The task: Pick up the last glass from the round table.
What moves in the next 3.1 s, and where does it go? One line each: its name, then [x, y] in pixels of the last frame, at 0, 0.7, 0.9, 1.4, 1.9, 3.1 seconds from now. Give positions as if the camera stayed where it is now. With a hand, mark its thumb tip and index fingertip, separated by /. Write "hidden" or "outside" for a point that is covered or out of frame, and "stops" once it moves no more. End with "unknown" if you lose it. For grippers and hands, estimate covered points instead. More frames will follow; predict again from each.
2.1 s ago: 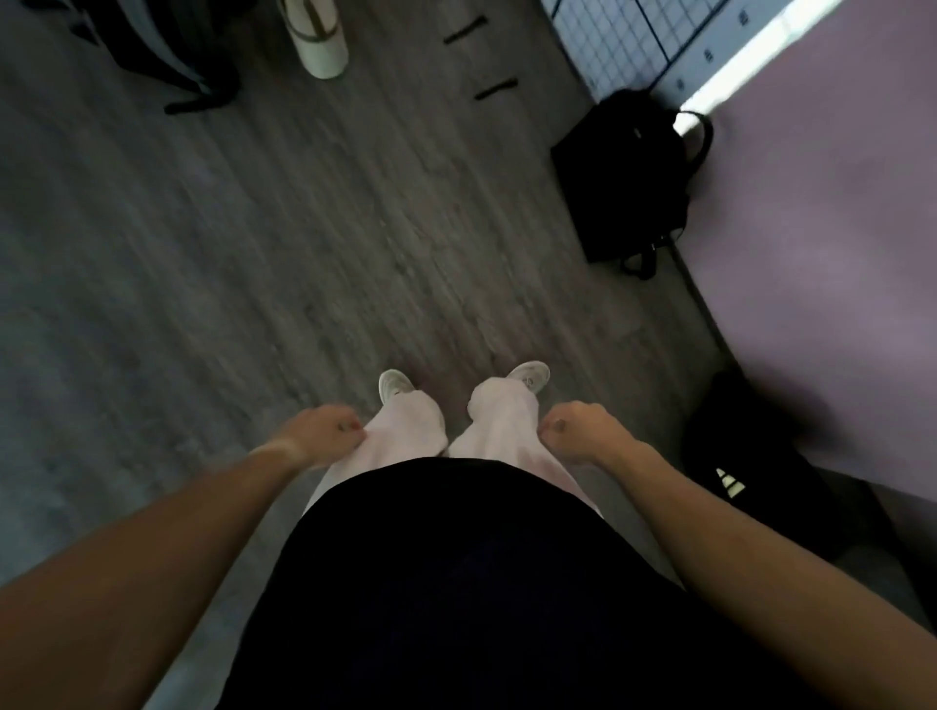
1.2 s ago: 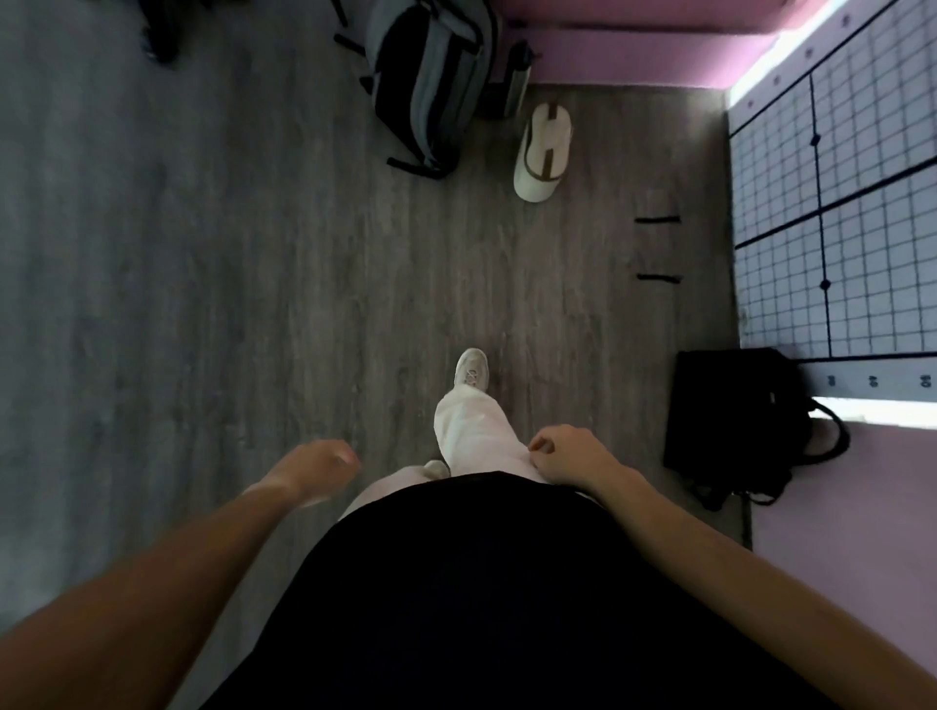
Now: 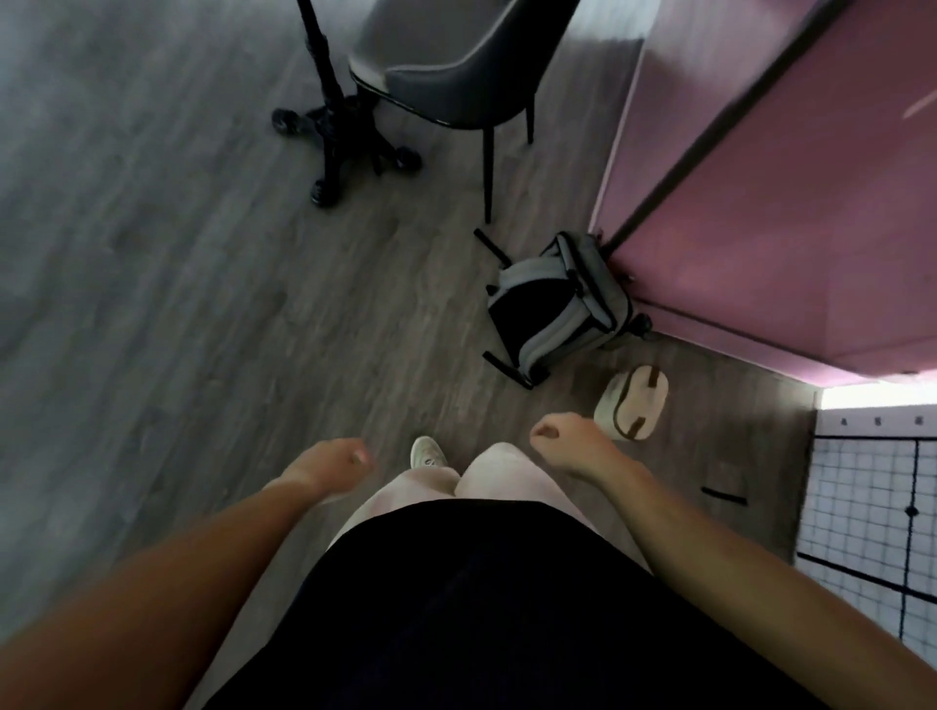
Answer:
left hand: [367, 460]/[367, 469] [317, 292]/[319, 302] [327, 210]/[326, 216] [277, 127]/[279, 144] outside outside
right hand: [539, 439]/[531, 450] [451, 233]/[447, 245] [443, 170]/[440, 184] [404, 90]/[402, 108] outside outside

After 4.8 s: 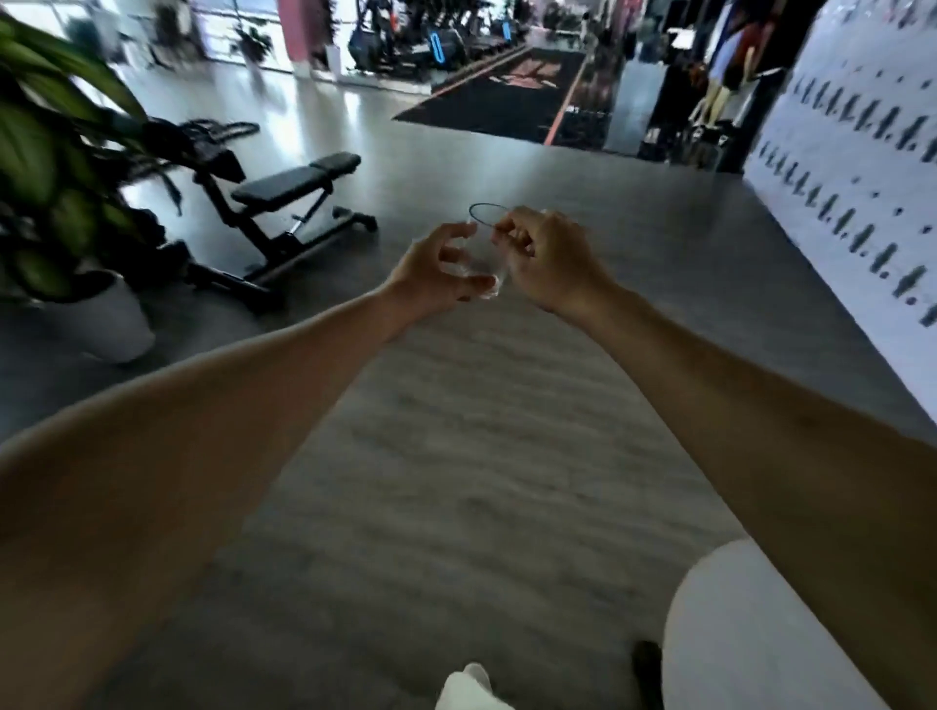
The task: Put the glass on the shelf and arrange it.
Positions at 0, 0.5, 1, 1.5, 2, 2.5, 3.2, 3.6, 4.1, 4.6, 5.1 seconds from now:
clear drinking glass: [485, 252] [165, 172] outside outside outside outside hidden hidden hidden hidden hidden
left hand: [495, 281]/[477, 231] [179, 197]/[139, 154] outside outside outside outside unknown
right hand: [492, 236]/[491, 237] [148, 143]/[142, 148] outside outside outside outside unknown

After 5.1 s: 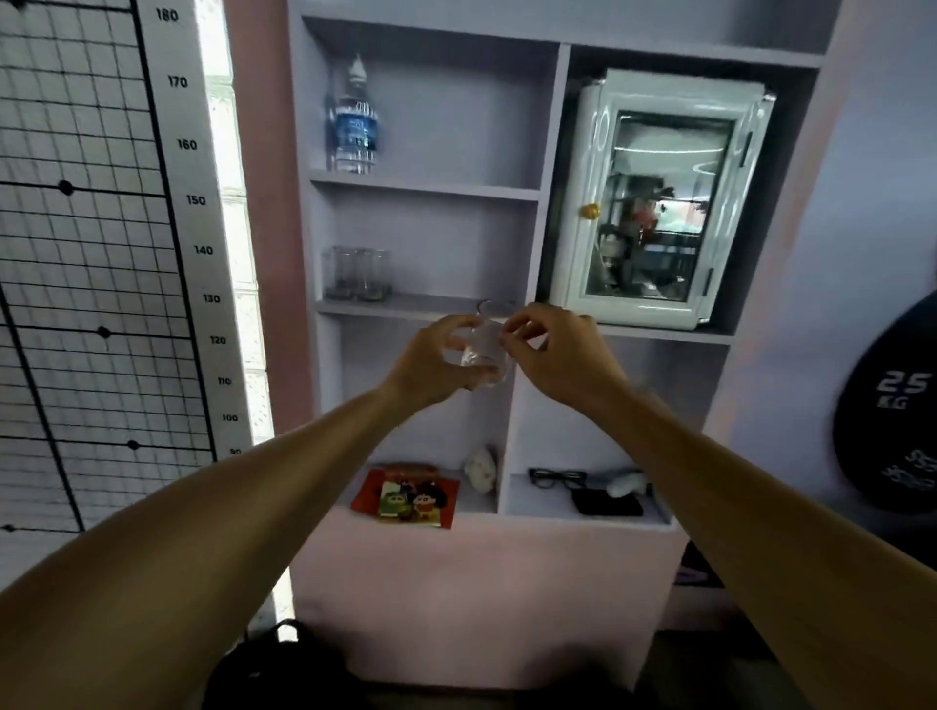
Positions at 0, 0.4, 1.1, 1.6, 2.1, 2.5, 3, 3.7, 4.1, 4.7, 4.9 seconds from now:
clear drinking glass: [490, 344] [434, 296] [423, 270] [418, 274] [407, 269] stops
clear drinking glass: [362, 274] [362, 274] [362, 274] [362, 274] [362, 274] [362, 274] [375, 279] [442, 280] [436, 274] stops
left hand: [492, 375]/[478, 328] [441, 322]/[428, 286] [435, 287]/[416, 260] [430, 288]/[408, 280] [416, 293]/[413, 280] [404, 290]/[388, 297] [373, 286]/[363, 279] [443, 292]/[438, 278] [441, 300]/[439, 280] [371, 289]/[357, 293] [352, 283]/[346, 287]
right hand: [502, 334]/[501, 334] [444, 287]/[445, 286] [428, 263]/[428, 261] [423, 265]/[424, 260] [421, 273]/[410, 270] [421, 262]/[409, 259] [380, 268]/[382, 264] [456, 283]/[455, 262] [457, 279]/[447, 264] [392, 268]/[381, 257] [358, 263]/[351, 248]

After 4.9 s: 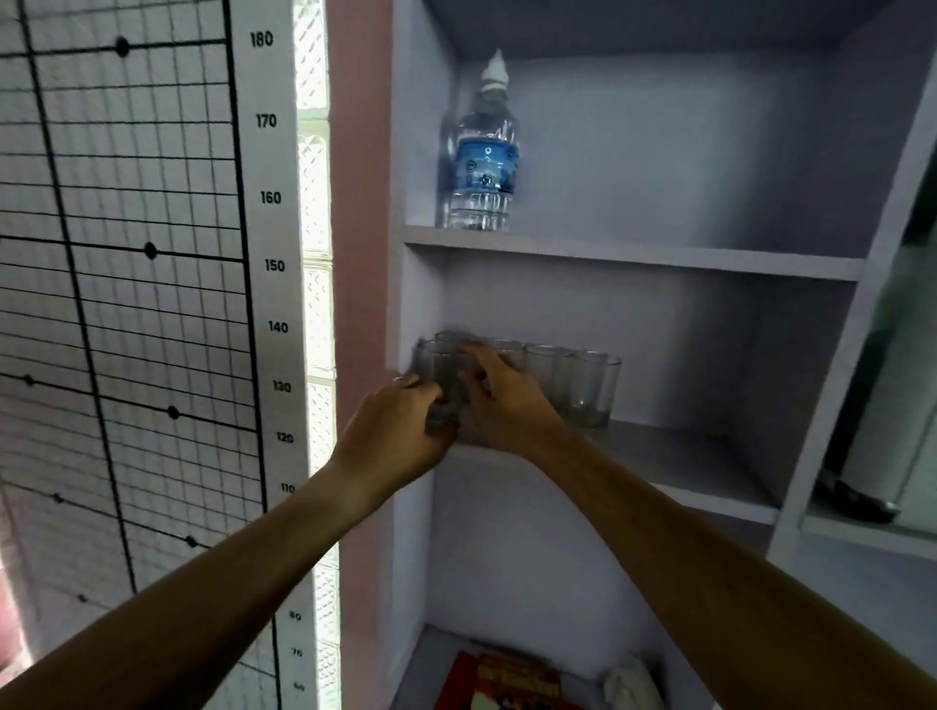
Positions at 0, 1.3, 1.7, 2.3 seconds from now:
clear drinking glass: [442, 381] [652, 406] [635, 396] [631, 394]
left hand: [452, 409]/[442, 415] [641, 433]/[627, 438] [637, 434]/[629, 432] [544, 410]/[527, 352]
right hand: [465, 370]/[457, 344] [666, 410]/[662, 368] [662, 414]/[660, 370] [590, 408]/[603, 353]

